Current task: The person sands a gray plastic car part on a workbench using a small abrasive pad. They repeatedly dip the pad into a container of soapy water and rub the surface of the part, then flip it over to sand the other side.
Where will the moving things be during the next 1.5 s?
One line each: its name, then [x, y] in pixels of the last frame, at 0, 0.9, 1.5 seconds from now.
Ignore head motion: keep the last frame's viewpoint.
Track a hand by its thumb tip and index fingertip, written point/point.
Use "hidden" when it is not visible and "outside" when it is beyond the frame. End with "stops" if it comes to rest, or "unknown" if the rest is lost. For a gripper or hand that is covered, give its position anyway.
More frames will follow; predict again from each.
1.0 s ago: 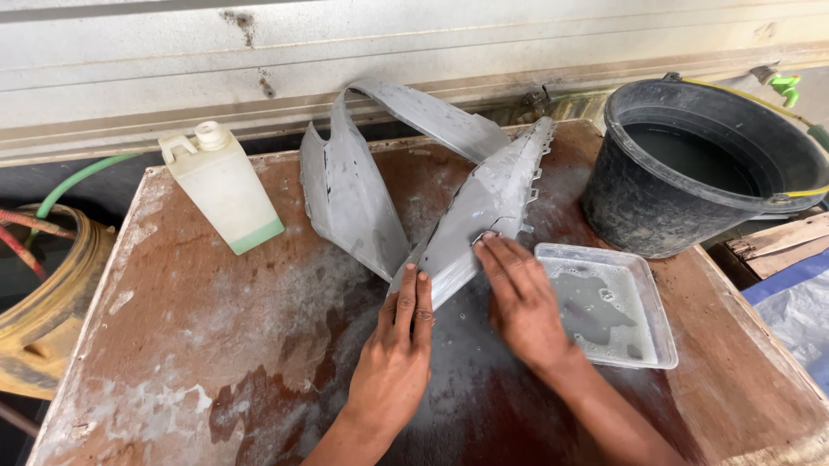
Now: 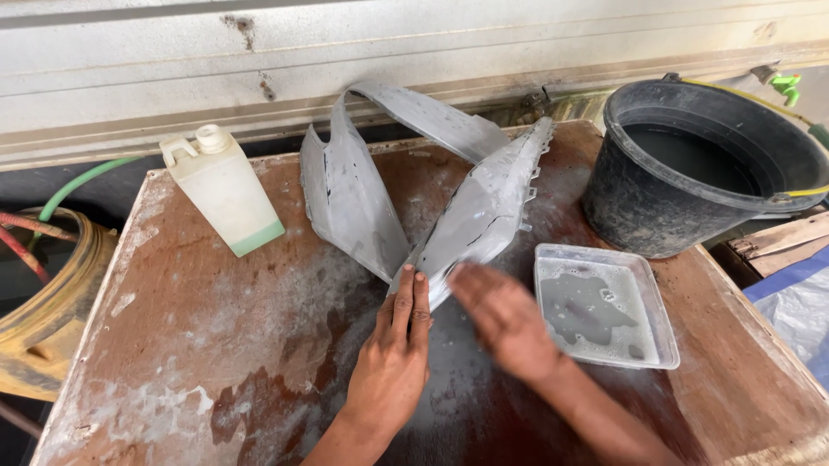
small abrasive pad: [452, 273] [494, 242] [450, 278]
right hand: [479, 306]/[453, 278] [504, 279]/[484, 251] [478, 310]/[451, 282]

